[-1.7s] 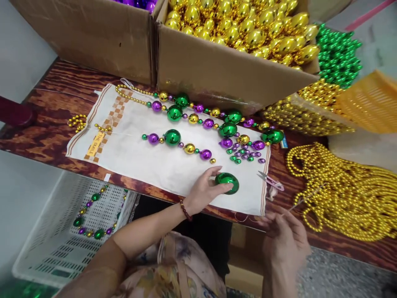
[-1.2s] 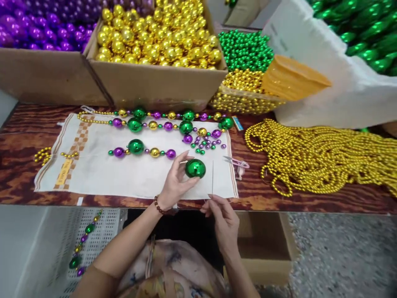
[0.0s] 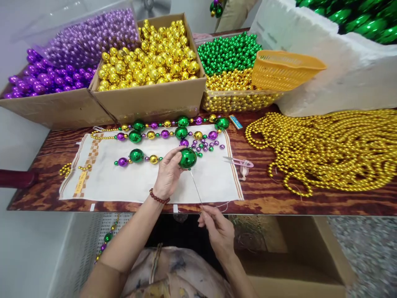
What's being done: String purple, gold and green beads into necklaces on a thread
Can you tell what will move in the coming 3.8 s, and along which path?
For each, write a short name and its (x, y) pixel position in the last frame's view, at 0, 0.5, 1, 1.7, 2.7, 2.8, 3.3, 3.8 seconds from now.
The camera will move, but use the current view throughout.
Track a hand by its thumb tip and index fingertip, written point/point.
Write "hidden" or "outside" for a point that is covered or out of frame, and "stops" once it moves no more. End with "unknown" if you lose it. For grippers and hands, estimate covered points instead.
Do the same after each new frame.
large green bead: (187, 158) (198, 173) (201, 179) (217, 188) (227, 188) (227, 188) (210, 190) (209, 191)
long needle with thread: (197, 189) (201, 193) (203, 198) (220, 170) (230, 170) (229, 170) (205, 176) (202, 178)
left hand: (182, 154)/(184, 148) (196, 174)/(195, 160) (201, 186)/(200, 166) (220, 191)/(215, 174) (196, 144)/(195, 147) (195, 144)/(195, 147) (192, 152)/(196, 149) (193, 156)/(194, 153)
right hand: (205, 212)/(200, 208) (203, 205)/(197, 201) (204, 210)/(197, 208) (213, 199)/(210, 203) (223, 199)/(220, 203) (223, 199)/(220, 203) (216, 203)/(213, 208) (217, 204)/(214, 209)

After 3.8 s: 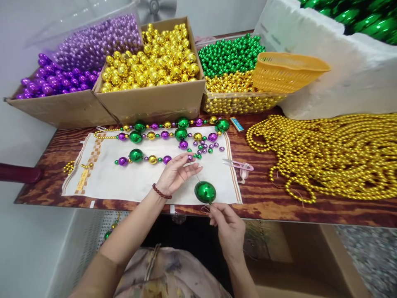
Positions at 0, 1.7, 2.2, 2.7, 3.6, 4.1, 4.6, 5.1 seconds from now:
large green bead: (205, 192) hidden (206, 189) (207, 189) (211, 199) (203, 196) stops
long needle with thread: (199, 180) hidden hidden hidden (207, 176) (197, 175) (201, 176) (204, 207)
small light purple bead: (190, 157) hidden (205, 177) (205, 177) (209, 186) (199, 184) (202, 180) (203, 181)
medium gold bead: hidden hidden hidden (197, 148) (201, 159) (196, 154) (201, 161) (203, 165)
left hand: (189, 157)/(191, 154) (124, 84)/(123, 86) unknown

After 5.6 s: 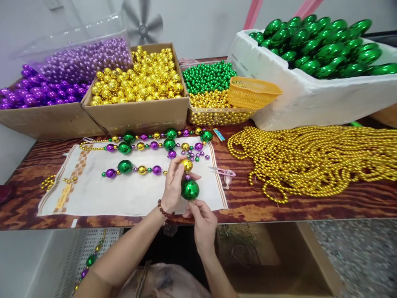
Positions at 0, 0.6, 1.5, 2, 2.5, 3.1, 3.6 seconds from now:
large green bead: (190, 190) (194, 195) (194, 190) (185, 174) hidden hidden hidden
long needle with thread: (190, 201) (220, 183) (260, 180) (280, 185) (321, 220) outside (311, 229)
small light purple bead: (188, 177) (203, 187) (204, 187) hidden hidden hidden hidden
medium gold bead: (187, 166) (212, 183) (214, 187) (208, 171) (191, 177) stops
left hand: (184, 164)/(186, 158) (220, 177)/(218, 183) (224, 183)/(220, 189) (216, 176)/(213, 175) (191, 181)/(190, 175) (192, 180)/(192, 174) (189, 169)/(188, 159)
right hand: (191, 201)/(188, 206) (218, 179)/(217, 178) (256, 181)/(250, 184) (276, 179)/(272, 186) (319, 220)/(326, 218) outside (306, 222)/(310, 217)

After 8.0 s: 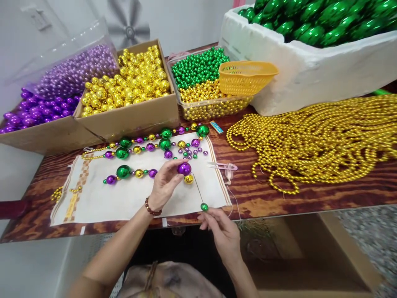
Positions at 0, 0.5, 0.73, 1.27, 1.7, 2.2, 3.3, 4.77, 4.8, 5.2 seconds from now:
long needle with thread: (199, 192) (192, 193) (194, 193) (201, 194) (202, 193) (219, 172) (219, 173) (218, 174) (218, 173) (200, 180)
small green bead: (204, 207) (198, 207) (199, 206) (205, 204) (205, 201) (220, 192) (220, 192) (220, 193) (220, 193) (211, 200)
medium purple bead: (184, 169) (179, 163) (181, 163) (192, 175) (192, 174) (219, 181) (220, 182) (219, 182) (219, 182) (205, 189)
small gold bead: hidden hidden hidden hidden hidden hidden hidden (206, 122) (206, 122) (187, 159)
left hand: (183, 175)/(184, 162) (177, 164)/(176, 156) (178, 163)/(177, 156) (191, 180)/(190, 169) (191, 176)/(189, 167) (197, 165)/(199, 163) (189, 156)/(189, 159) (203, 114)/(208, 111) (203, 122)/(207, 119) (187, 159)/(190, 156)
right hand: (207, 214)/(203, 214) (202, 214)/(198, 216) (203, 213)/(199, 214) (207, 210)/(203, 211) (207, 209)/(203, 209) (220, 197)/(219, 199) (220, 197)/(219, 199) (220, 199)/(219, 200) (220, 199)/(219, 201) (215, 208)/(213, 209)

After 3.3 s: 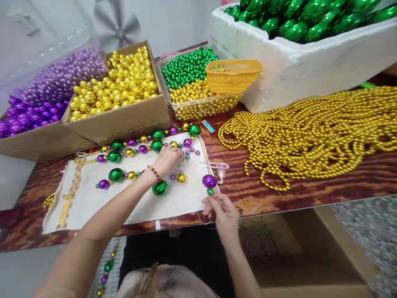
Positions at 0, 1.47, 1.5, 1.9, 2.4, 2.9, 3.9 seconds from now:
long needle with thread: (208, 173) (208, 173) (207, 173) (190, 181) (188, 180) (190, 178) (239, 178)
small green bead: (210, 191) (210, 193) (210, 193) (201, 200) (199, 199) (199, 197) (190, 190)
medium purple bead: (209, 181) (209, 181) (208, 181) (194, 189) (192, 188) (193, 185) (202, 188)
small gold bead: hidden (193, 123) (193, 123) (175, 160) (175, 162) (183, 168) (213, 187)
left hand: (180, 157)/(180, 159) (190, 114)/(194, 111) (189, 122)/(193, 120) (175, 160)/(178, 158) (175, 162)/(178, 156) (185, 169)/(186, 159) (227, 185)/(220, 191)
right hand: (209, 197)/(209, 199) (210, 198)/(210, 200) (210, 199)/(210, 200) (205, 208)/(202, 209) (203, 207)/(201, 209) (201, 203)/(199, 205) (243, 178)/(242, 179)

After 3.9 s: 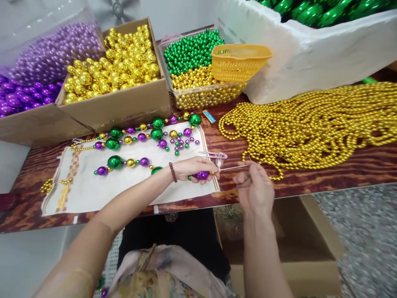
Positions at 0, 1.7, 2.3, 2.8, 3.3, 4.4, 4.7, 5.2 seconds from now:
long needle with thread: (239, 166) hidden (345, 192) hidden hidden hidden (247, 169) (243, 171)
small green bead: (190, 177) (183, 169) stops
medium purple bead: (202, 175) (190, 168) (191, 165) (192, 167) stops
small gold bead: (213, 174) (201, 171) stops
large green bead: hidden hidden hidden hidden hidden hidden outside (240, 107)
large green bead: hidden hidden hidden hidden hidden hidden outside (271, 73)
left hand: (227, 172)/(219, 178) (178, 175)/(182, 165) (200, 178)/(206, 167) (202, 172)/(200, 174) (192, 156)/(193, 152) outside (319, 28)/(323, 8) (232, 112)/(237, 97)

